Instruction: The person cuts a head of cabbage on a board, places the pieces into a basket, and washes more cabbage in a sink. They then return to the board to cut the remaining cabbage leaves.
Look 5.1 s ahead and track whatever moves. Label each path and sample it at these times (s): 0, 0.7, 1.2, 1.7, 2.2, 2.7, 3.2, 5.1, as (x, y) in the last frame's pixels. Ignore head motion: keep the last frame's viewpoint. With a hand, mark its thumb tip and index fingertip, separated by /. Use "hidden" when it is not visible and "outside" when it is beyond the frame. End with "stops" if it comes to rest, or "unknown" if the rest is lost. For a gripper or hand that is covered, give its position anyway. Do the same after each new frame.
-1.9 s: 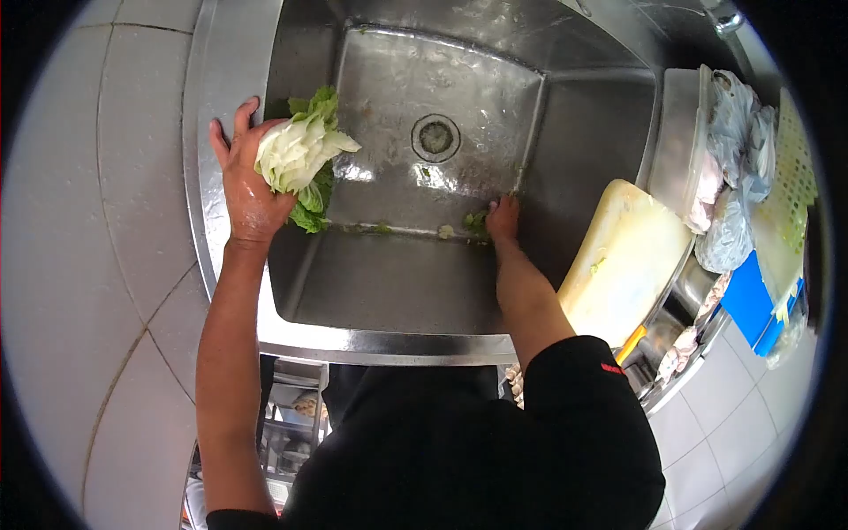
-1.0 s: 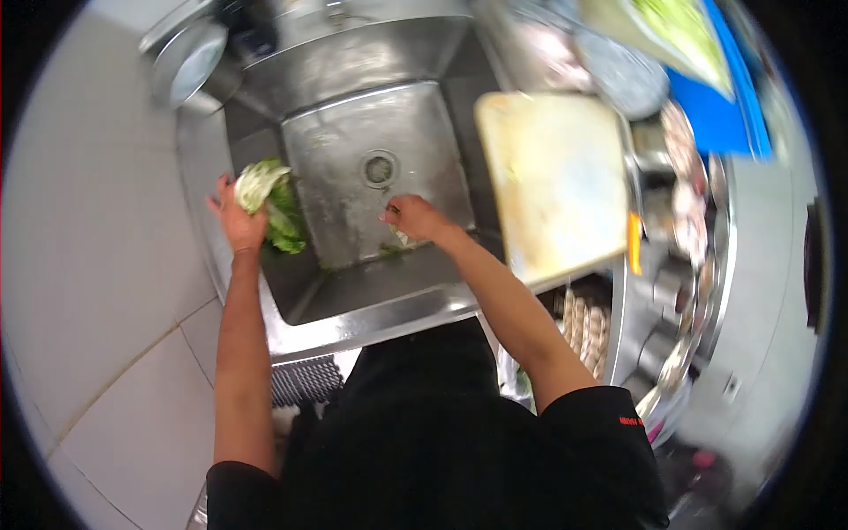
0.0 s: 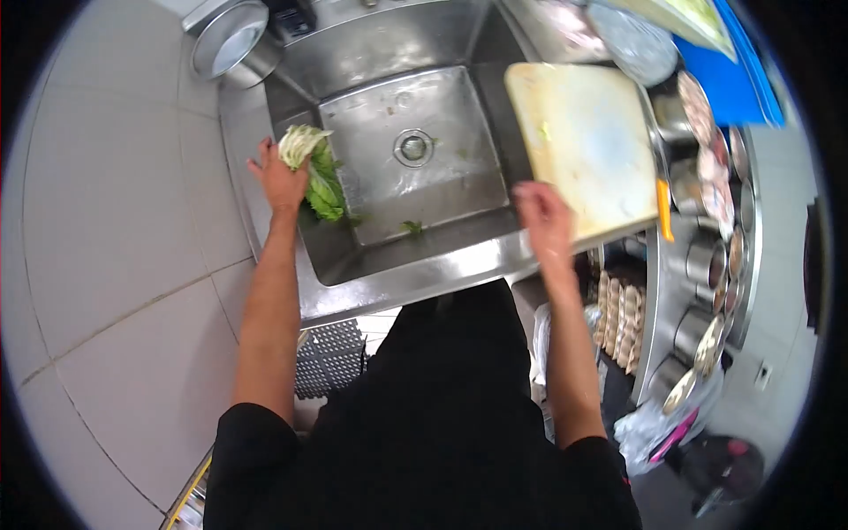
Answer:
small green leaf scraps: (412, 227) (399, 230) (399, 137) (402, 142) (407, 147) (585, 289) hidden hidden
right hand: (525, 197)/(522, 193) (413, 234)/(406, 233) (404, 145)/(400, 139) (404, 148)/(402, 144) (407, 152)/(407, 152) (581, 293)/(581, 285) (581, 146)/(595, 135) (532, 220)/(532, 226)

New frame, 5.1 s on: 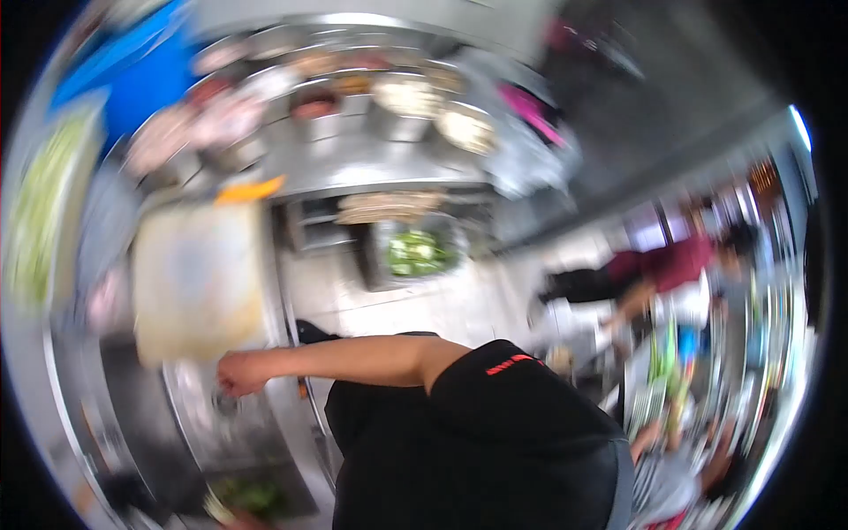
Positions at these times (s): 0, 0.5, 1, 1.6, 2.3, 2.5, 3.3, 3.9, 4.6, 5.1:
napa cabbage: (245, 498) (219, 481) (180, 450) (178, 291) (184, 284) (182, 285) (136, 337) (143, 335) (202, 277) (194, 284)
kitchen knife with orange handle: (216, 197) (216, 197) (216, 197) (210, 204) (228, 243) (209, 244) (223, 188) (223, 188) (216, 184) (222, 231)

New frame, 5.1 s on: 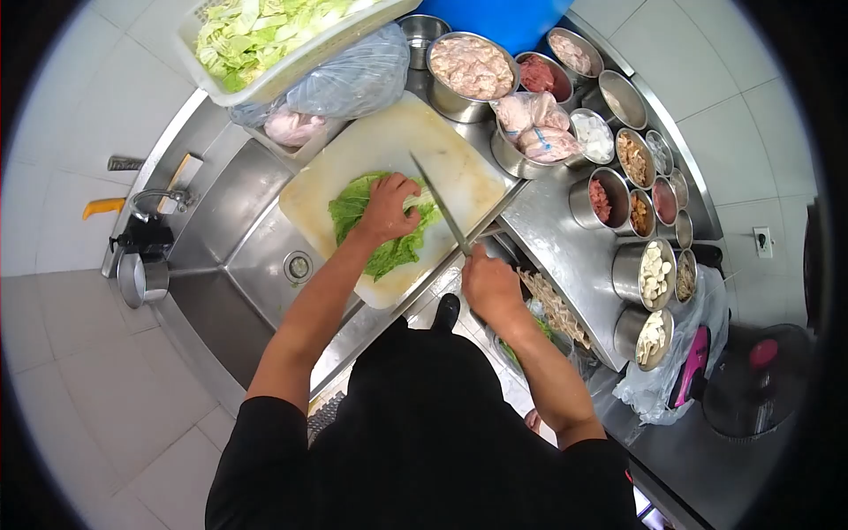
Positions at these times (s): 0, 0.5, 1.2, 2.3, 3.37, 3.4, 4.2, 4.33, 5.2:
napa cabbage: (384, 223) (385, 221) (389, 225) (389, 228) (387, 223) (387, 223) (403, 200) (399, 211) outside
kitchen knife with orange handle: (450, 223) (440, 215) (421, 227) (397, 236) (407, 215) (425, 206) (444, 262) (448, 275) (439, 72)
large green cabbage leaf piece: hidden hidden hidden hidden (307, 211) (308, 212) (311, 186) stops
left hand: (412, 207)/(416, 191) (409, 208)/(414, 192) (386, 212)/(391, 197) (367, 235)/(368, 219) (322, 208)/(316, 179) (322, 204)/(315, 173) (444, 208)/(429, 188) (445, 222)/(432, 204) outside
right hand: (471, 264)/(479, 258) (456, 245)/(464, 242) (447, 257)/(451, 255) (418, 280)/(423, 278) (437, 252)/(446, 250) (449, 245)/(459, 244) (445, 271)/(447, 277) (448, 287)/(448, 290) (437, 105)/(442, 125)

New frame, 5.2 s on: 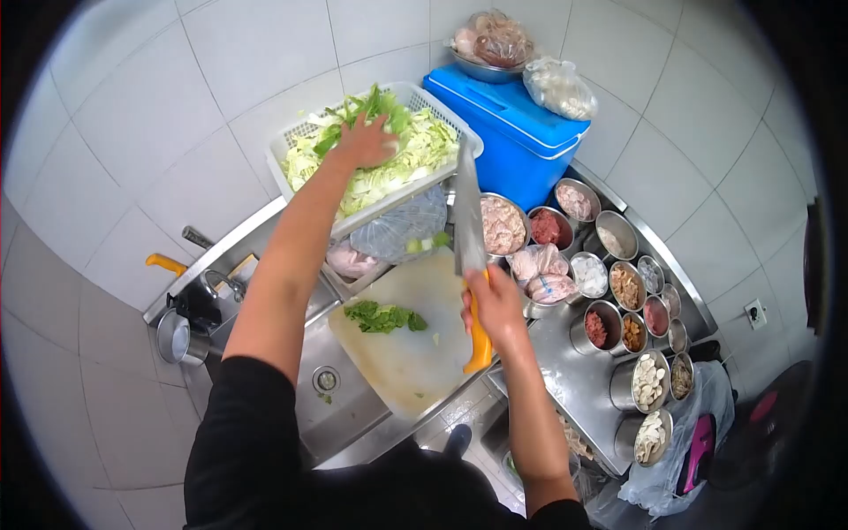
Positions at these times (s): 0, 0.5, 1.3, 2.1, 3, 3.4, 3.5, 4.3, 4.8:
napa cabbage: (364, 126) (362, 146) stops
kitchen knife with orange handle: (470, 248) (481, 319) (463, 308) (463, 308) (490, 360) (484, 367) (492, 369) (497, 380) (460, 378)
narrow cabbage leaf piece: hidden hidden hidden (409, 312) (423, 322) (430, 324) (432, 323) (428, 331) (429, 330)
left hand: (398, 148)/(397, 132) (430, 286)/(429, 277) (371, 305)/(378, 296) (393, 297)/(400, 296) (382, 287)/(378, 283) (409, 316)/(415, 310) (419, 313)/(425, 311) (421, 338)/(417, 332) (415, 345)/(409, 332)
right hand: (468, 269)/(470, 282) (484, 349)/(490, 332) (416, 328)/(413, 317) (441, 335)/(444, 321) (486, 385)/(489, 389) (487, 396)/(490, 396) (493, 401)/(498, 402) (497, 401)/(495, 407) (472, 407)/(480, 407)

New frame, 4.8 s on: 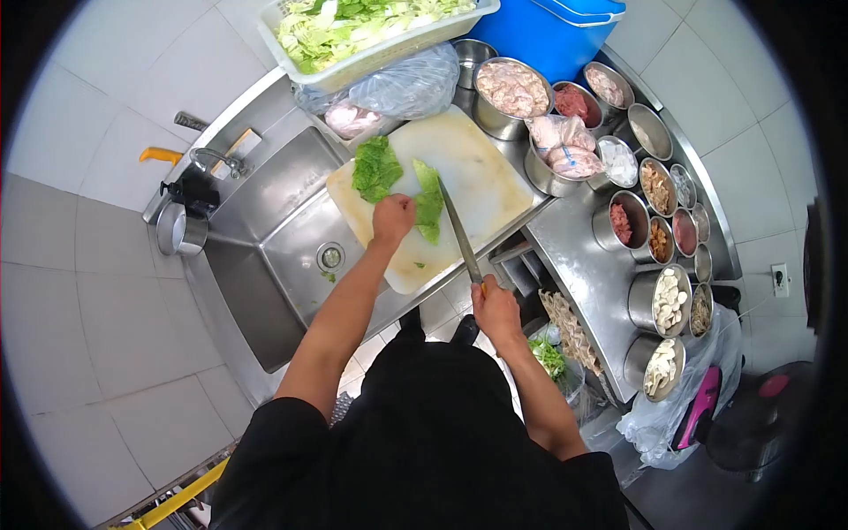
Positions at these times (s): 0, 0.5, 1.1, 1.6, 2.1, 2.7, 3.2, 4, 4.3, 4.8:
kitchen knife with orange handle: (465, 248) (443, 241) (443, 256) (494, 252) (486, 252) (493, 256) (457, 238) (446, 260) (468, 263) (501, 272)
narrow cabbage leaf piece: (428, 199) (428, 199) (428, 199) (428, 199) (428, 199) (445, 185) (440, 198) (453, 205) stops
left hand: (418, 209)/(413, 195) (416, 222)/(418, 210) (418, 240)/(419, 228) (427, 235)/(426, 225) (399, 51)/(396, 52) (425, 171)/(422, 164) (413, 210)/(409, 204) (383, 227)/(384, 219) (395, 231)/(393, 224) (407, 148)/(406, 143)
right hand: (476, 282)/(486, 284) (460, 270)/(467, 269) (466, 290)/(471, 288) (506, 283)/(512, 286) (497, 284)/(502, 287) (502, 294)/(507, 297) (474, 275)/(480, 274) (471, 291)/(479, 288) (494, 283)/(496, 280) (522, 317)/(529, 319)

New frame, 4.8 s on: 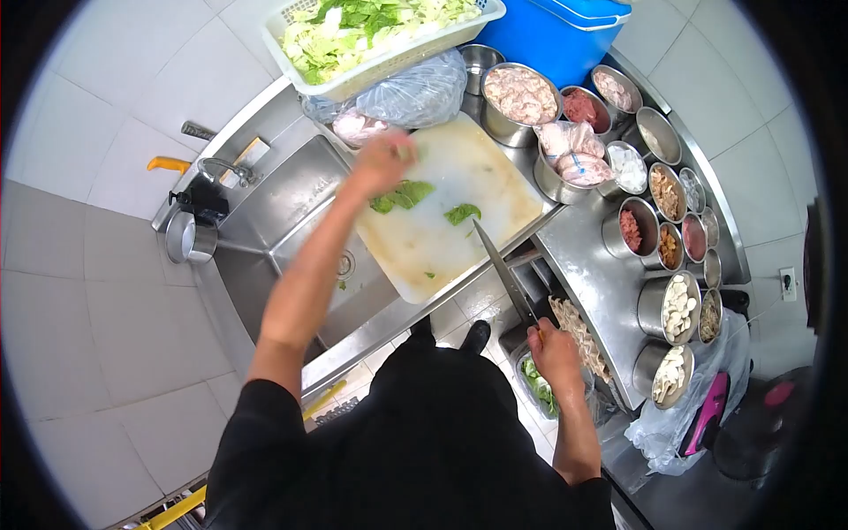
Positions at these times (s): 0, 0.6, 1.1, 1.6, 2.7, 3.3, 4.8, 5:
kitchen knife with orange handle: (510, 282) (495, 287) (501, 282) (458, 261) (469, 253) (493, 264) (458, 254) (459, 259)
small green cabbage leaf piece: (404, 195) (422, 188) (430, 175) (437, 239) (435, 254) (442, 259) hidden hidden
left hand: (415, 159)/(414, 153) (415, 188)/(413, 184) (422, 180)/(425, 173) (426, 242)/(427, 233) (424, 256)/(423, 242) (442, 260)/(442, 254) (395, 149)/(390, 145) (407, 174)/(409, 166)
right hand: (532, 328)/(538, 329) (512, 328)/(518, 331) (511, 318)/(518, 323) (483, 291)/(489, 292) (493, 286)/(502, 285) (508, 305)/(514, 306) (466, 296)/(468, 295) (464, 299)/(465, 290)

